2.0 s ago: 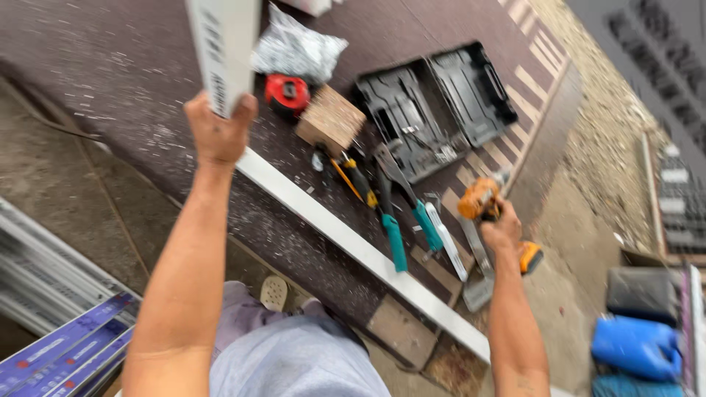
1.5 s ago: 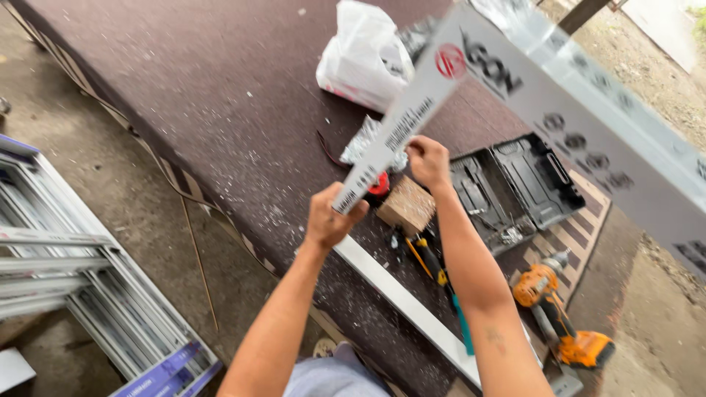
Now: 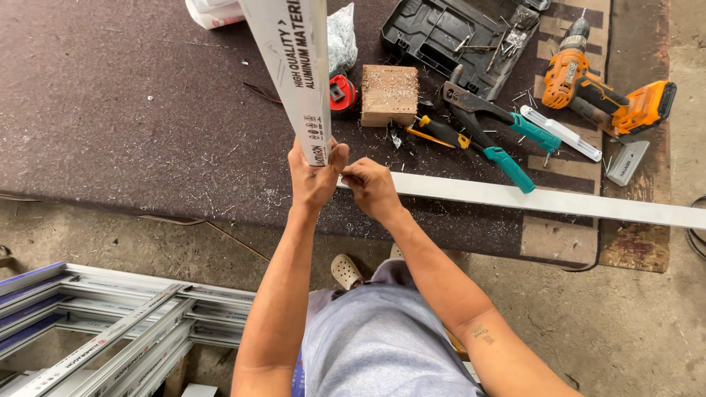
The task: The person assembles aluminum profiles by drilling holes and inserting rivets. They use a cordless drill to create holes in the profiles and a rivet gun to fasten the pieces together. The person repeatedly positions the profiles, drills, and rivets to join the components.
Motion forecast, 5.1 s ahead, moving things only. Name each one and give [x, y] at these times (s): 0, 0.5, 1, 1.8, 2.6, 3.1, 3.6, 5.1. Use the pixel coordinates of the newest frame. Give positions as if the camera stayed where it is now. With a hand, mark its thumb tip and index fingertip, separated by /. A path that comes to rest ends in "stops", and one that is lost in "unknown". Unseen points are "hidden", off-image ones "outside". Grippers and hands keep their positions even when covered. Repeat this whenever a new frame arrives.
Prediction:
white aluminum profile frame: [300, 72] [298, 66] [284, 64] [320, 67] [328, 70] [321, 68] [326, 67] [303, 75]
rivet gun with teal handles: [493, 130] [493, 130] [492, 131] [372, 246] [367, 233] [355, 237] [356, 239] [345, 236]
right hand: [346, 178]/[340, 170] [333, 177]/[340, 165] [462, 138]/[483, 121] [382, 226]/[380, 227] [373, 214]/[366, 213] [416, 223]/[345, 229] [399, 248]/[338, 248] [364, 256]/[324, 266]

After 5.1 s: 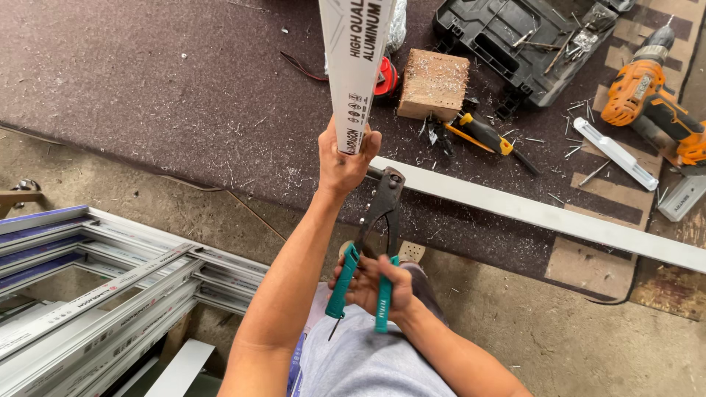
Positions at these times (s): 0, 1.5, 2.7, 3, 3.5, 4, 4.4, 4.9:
white aluminum profile frame: [355, 55] [369, 48] [395, 33] [401, 15] [395, 4] [364, 6] outside outside
rivet gun with teal handles: [373, 240] [394, 237] [394, 240] [368, 257] [370, 256] [624, 213] [565, 158] [560, 178]
left hand: [375, 130]/[365, 132] [376, 130]/[365, 131] [379, 133]/[367, 130] [377, 133]/[365, 131] [378, 130]/[363, 131] [379, 133]/[361, 135] [386, 147]/[375, 134] [330, 177]/[326, 166]
right hand: [386, 257]/[343, 258] [431, 233]/[396, 278] [418, 279]/[411, 257] [399, 272]/[338, 271] [360, 277]/[349, 274] [597, 243]/[601, 236] [536, 187]/[576, 161] [471, 283]/[468, 250]

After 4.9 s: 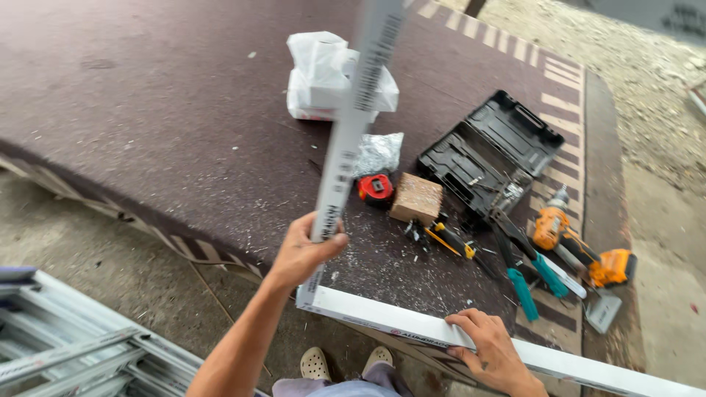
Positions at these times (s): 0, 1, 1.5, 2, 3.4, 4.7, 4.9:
white aluminum profile frame: [359, 110] [311, 159] [382, 193] [286, 227] [347, 302] stops
orange cordless drill: [574, 243] [574, 243] [574, 243] [574, 243] hidden [433, 359] [435, 354]
left hand: [348, 240]/[342, 234] [327, 239]/[320, 223] [375, 293]/[394, 270] [358, 295]/[367, 280] [359, 293]/[373, 282] [352, 290]/[363, 286] [351, 290]/[360, 287]
right hand: [452, 352]/[448, 319] [310, 237]/[319, 200] [421, 289]/[429, 242] [369, 292]/[380, 281] unknown

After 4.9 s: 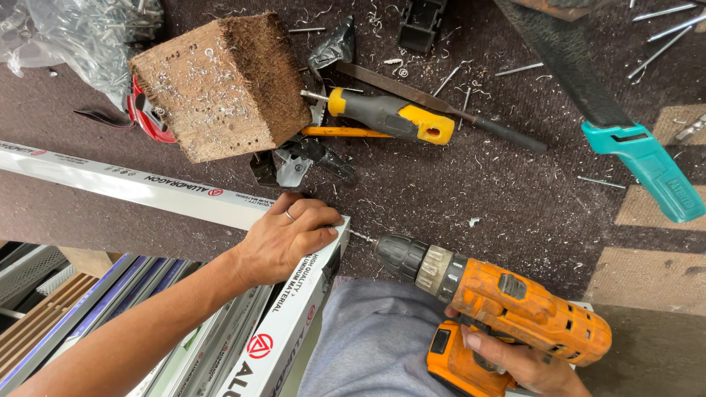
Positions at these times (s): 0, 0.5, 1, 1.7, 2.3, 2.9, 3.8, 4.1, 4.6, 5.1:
white aluminum profile frame: [289, 309] [290, 306] [295, 305] [290, 302] [290, 302] [291, 300] [292, 297] stops
orange cordless drill: [513, 311] [509, 301] [508, 303] [512, 288] [505, 301] [508, 295] stops
right hand: [472, 337]/[468, 302] [472, 332]/[470, 304] [471, 333]/[471, 307] [475, 321]/[473, 299] [468, 323]/[467, 299] [471, 322]/[468, 303] [472, 319]/[469, 299] [473, 317]/[470, 296] [473, 317]/[469, 297] [474, 319]/[475, 287]

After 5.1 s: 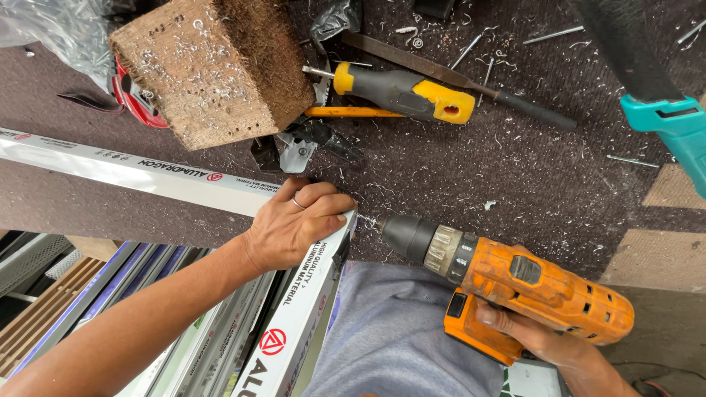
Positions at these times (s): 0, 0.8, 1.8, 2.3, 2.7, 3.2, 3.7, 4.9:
white aluminum profile frame: [299, 289] [299, 288] [298, 290] [306, 289] [300, 285] [298, 280] [290, 275] [225, 298]
orange cordless drill: [524, 289] [527, 289] [527, 293] [529, 290] [521, 283] [517, 278] [588, 329] hidden
left hand: [336, 236]/[342, 220] [338, 235]/[345, 219] [335, 230]/[342, 220] [336, 232]/[344, 218] [336, 230]/[338, 215] [335, 226]/[336, 212] [329, 229]/[334, 211] [344, 208]/[345, 188]
right hand: [481, 309]/[482, 277] [487, 304]/[490, 275] [480, 309]/[487, 279] [482, 306]/[482, 282] [478, 301]/[478, 277] [472, 295]/[474, 273] [538, 336]/[539, 289] [297, 125]/[290, 104]

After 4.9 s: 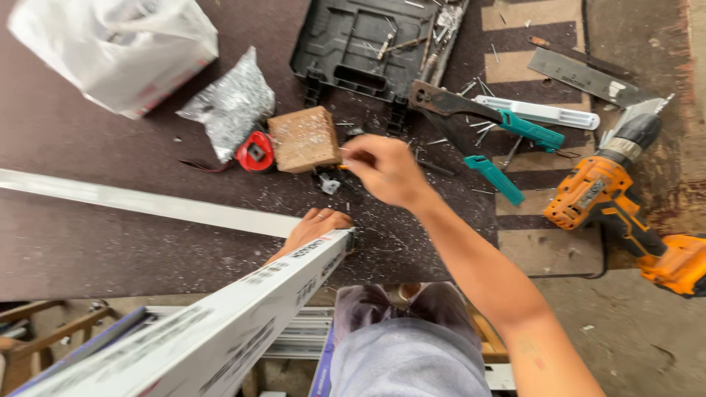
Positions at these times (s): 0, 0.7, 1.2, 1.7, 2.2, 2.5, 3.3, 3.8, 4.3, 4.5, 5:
white aluminum profile frame: [237, 314] [258, 259] [274, 249] [267, 241] [220, 252] [194, 258] [192, 270] [199, 278] [204, 283] [212, 287] [200, 285]
rivet gun with teal handles: [480, 127] [480, 127] [480, 127] [480, 127] [480, 127] [480, 127] [480, 127] [480, 127] [480, 127] [490, 120] [494, 267]
small silver rivet: hidden hidden hidden hidden [401, 166] [418, 189] [365, 221] stops
left hand: [345, 244]/[347, 229] [350, 238]/[342, 208] [351, 233]/[341, 206] [356, 226]/[345, 201] [353, 229]/[349, 205] [357, 232]/[352, 208] [353, 239]/[351, 214] [351, 240]/[348, 215] [352, 241]/[348, 216] [355, 239]/[352, 214] [355, 238]/[354, 214]
right hand: [348, 162]/[346, 154] [207, 125]/[208, 131] [215, 127]/[219, 128] [198, 96]/[200, 95] [399, 158]/[402, 150] [416, 188]/[421, 183] [368, 222]/[376, 214] [362, 222]/[366, 220] [428, 165]/[447, 144] [468, 129]/[475, 112] [495, 271]/[496, 258]

